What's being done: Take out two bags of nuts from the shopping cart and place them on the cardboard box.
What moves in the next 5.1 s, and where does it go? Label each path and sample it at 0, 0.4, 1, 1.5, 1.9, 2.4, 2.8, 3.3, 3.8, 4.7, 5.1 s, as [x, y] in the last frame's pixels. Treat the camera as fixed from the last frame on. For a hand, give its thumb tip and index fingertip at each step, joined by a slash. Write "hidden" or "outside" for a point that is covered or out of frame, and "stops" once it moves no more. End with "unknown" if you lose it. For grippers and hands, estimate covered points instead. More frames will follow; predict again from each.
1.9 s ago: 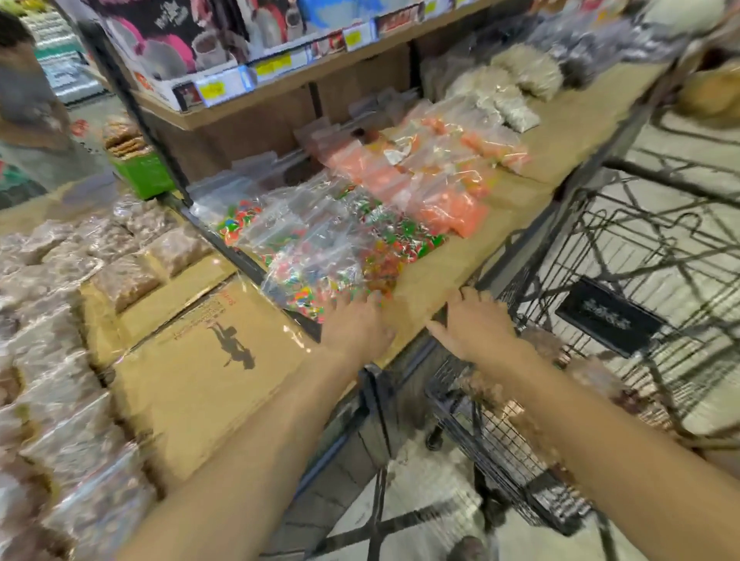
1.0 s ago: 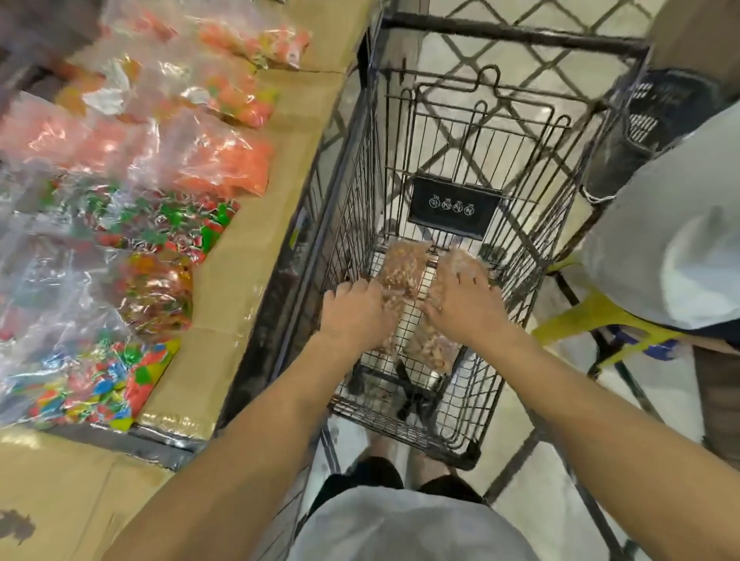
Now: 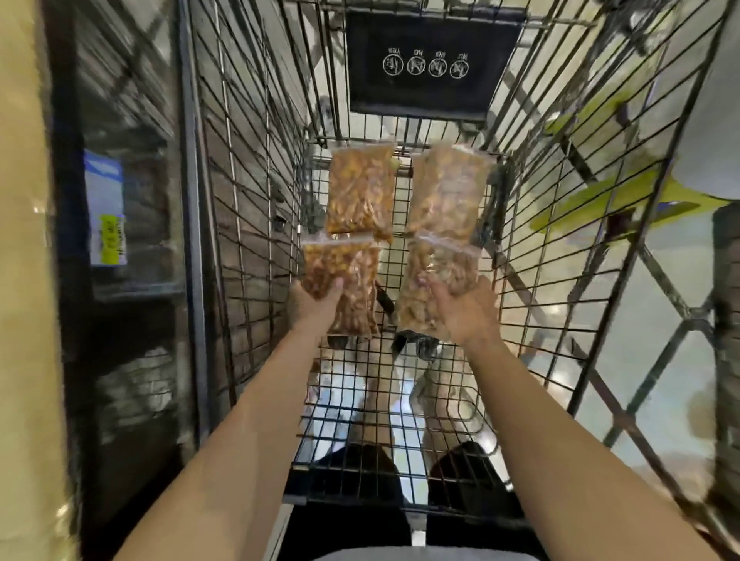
bag of almonds: [343, 285] [342, 288] [346, 287] [320, 281] [185, 388] outside hidden hidden hidden outside outside
bag of brown shelled nuts: [437, 286] [438, 289] [443, 289] [443, 268] [387, 274] outside hidden hidden hidden hidden outside
left hand: [342, 277]/[306, 281] [348, 278]/[318, 287] [354, 285]/[330, 280] [325, 307]/[291, 290] outside/[79, 534] unknown
right hand: [429, 274]/[452, 282] [421, 279]/[454, 289] [425, 286]/[451, 284] [424, 289]/[459, 270] [378, 422]/[420, 258] unknown

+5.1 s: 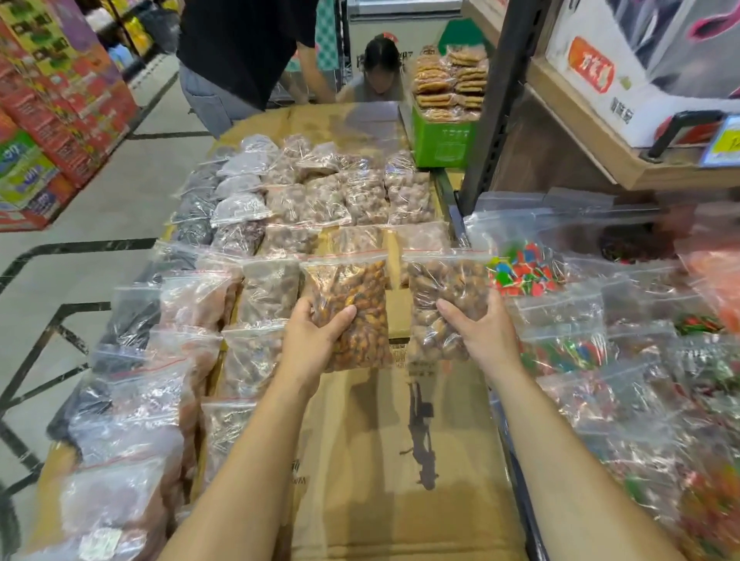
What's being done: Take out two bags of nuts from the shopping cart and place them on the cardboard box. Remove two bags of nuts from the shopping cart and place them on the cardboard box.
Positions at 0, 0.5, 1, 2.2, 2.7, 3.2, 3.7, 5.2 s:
bag of almonds: [350, 311] [363, 302] stops
bag of brown shelled nuts: [447, 307] [434, 296] [431, 295] [434, 302] stops
left hand: [354, 308]/[335, 301] [368, 299]/[352, 296] [366, 291]/[346, 295] [409, 388]/[374, 340] [435, 509]/[415, 432] outside/[585, 550] outside outside
right hand: [438, 296]/[477, 279] [426, 295]/[446, 287] [420, 288]/[445, 287] [467, 390]/[500, 347] [514, 542]/[571, 491] outside outside outside

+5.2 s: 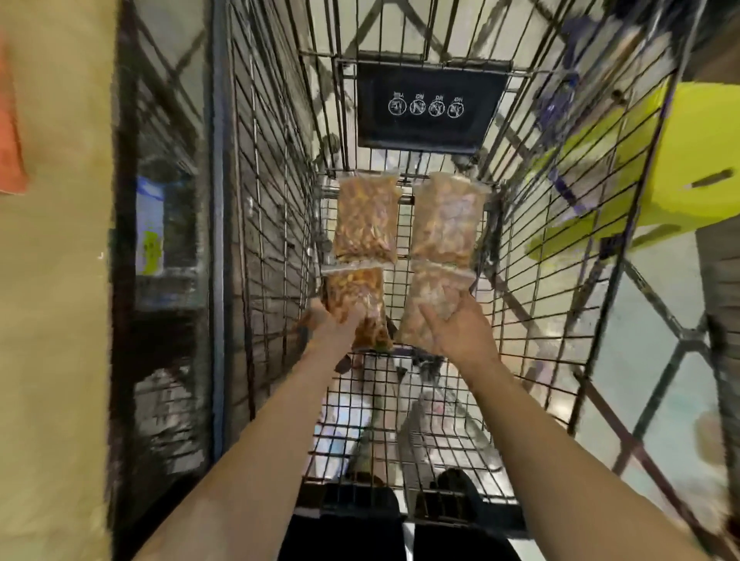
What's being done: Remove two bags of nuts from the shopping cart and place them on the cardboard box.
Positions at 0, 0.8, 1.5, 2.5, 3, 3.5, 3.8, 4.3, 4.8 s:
bag of almonds: [357, 305] [360, 305] [361, 314] [291, 505] outside hidden hidden hidden outside
bag of brown shelled nuts: [434, 304] [436, 307] [441, 310] [502, 456] hidden hidden hidden hidden outside
left hand: [358, 303]/[312, 299] [379, 300]/[344, 303] [370, 308]/[349, 310] outside/[264, 518] unknown
right hand: [417, 300]/[446, 296] [421, 293]/[443, 312] [426, 309]/[439, 303] [489, 492]/[495, 421] unknown

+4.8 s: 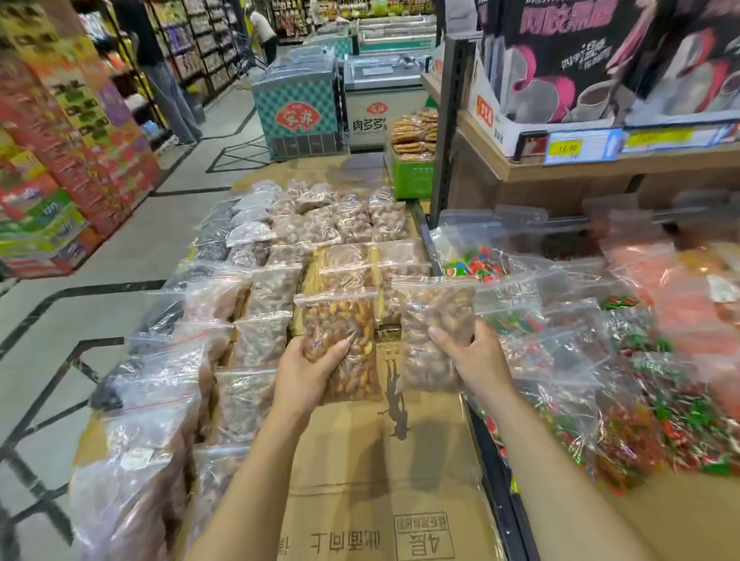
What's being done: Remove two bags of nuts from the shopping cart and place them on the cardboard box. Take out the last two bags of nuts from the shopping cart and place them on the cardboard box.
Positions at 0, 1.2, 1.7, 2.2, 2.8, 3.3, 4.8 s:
bag of brown shelled nuts: [435, 333] [415, 337] stops
left hand: [347, 341]/[328, 348] [351, 327]/[333, 335] [344, 329]/[315, 321] [378, 376]/[348, 339] [399, 484]/[385, 415] outside/[467, 513] outside
right hand: [428, 324]/[454, 318] [403, 329]/[427, 328] [409, 317]/[444, 299] [424, 373]/[444, 340] [453, 502]/[495, 447] outside outside

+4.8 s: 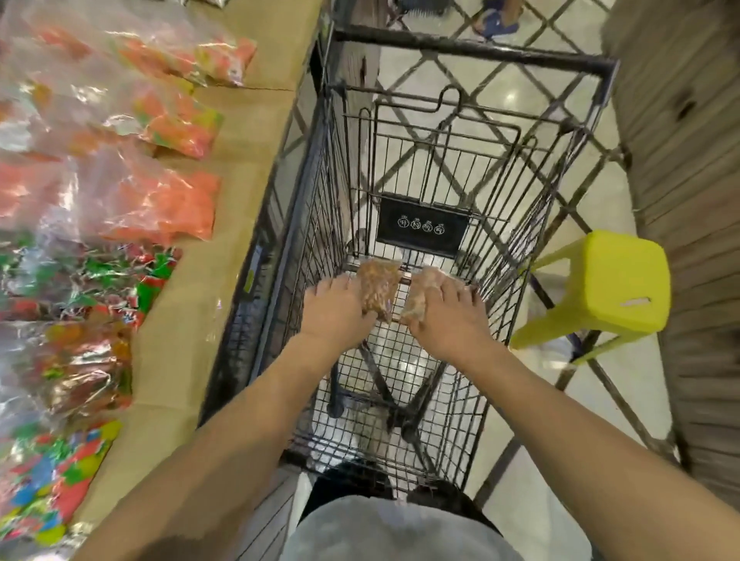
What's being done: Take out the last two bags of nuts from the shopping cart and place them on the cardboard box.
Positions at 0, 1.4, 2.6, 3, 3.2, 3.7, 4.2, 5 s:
bag of almonds: [378, 287] [375, 285] [358, 276] [330, 280] [299, 325] outside hidden outside
bag of brown shelled nuts: [428, 291] [430, 295] [426, 285] [426, 278] [420, 288] [233, 438] outside outside
left hand: [374, 311]/[353, 287] [388, 282]/[362, 288] [358, 292]/[341, 279] [338, 294]/[310, 279] [325, 342]/[250, 306] outside unknown
right hand: [406, 319]/[434, 278] [419, 281]/[430, 298] [415, 290]/[433, 282] [415, 281]/[436, 261] [405, 296]/[427, 262] [181, 495]/[236, 374] outside outside

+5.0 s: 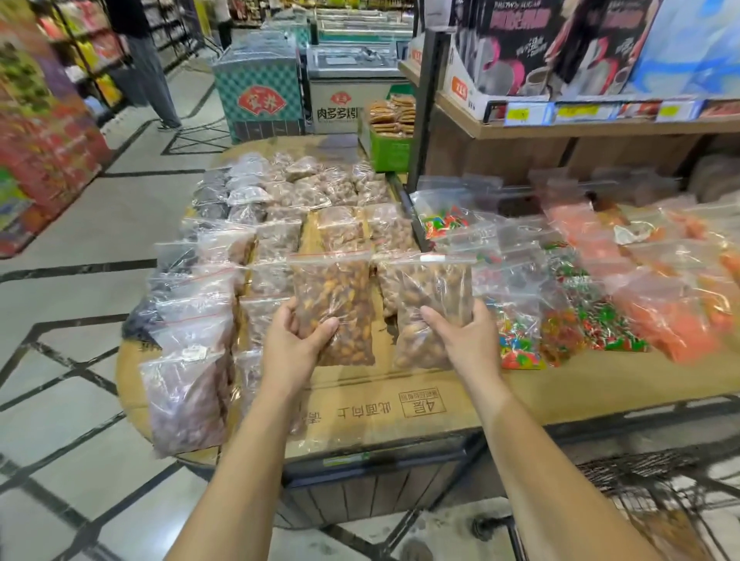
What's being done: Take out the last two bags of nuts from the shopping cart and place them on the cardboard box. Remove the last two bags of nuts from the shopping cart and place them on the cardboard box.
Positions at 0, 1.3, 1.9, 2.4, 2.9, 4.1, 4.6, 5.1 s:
bag of almonds: [333, 309] [356, 324] [356, 325] [355, 320] [355, 320] [355, 320] hidden hidden
bag of brown shelled nuts: [432, 312] [412, 320] [411, 320] [411, 319] [411, 319] [411, 319] [411, 319] hidden
left hand: [338, 315]/[303, 291] [360, 332]/[342, 322] [366, 326]/[334, 320] [368, 322]/[345, 309] [390, 339]/[378, 323] [667, 526]/[639, 477] [732, 557]/[712, 518] [725, 549]/[705, 529]
right hand: [421, 309]/[444, 307] [408, 306]/[436, 300] [403, 313]/[440, 297] [417, 313]/[442, 294] [445, 347]/[478, 323] outside outside outside

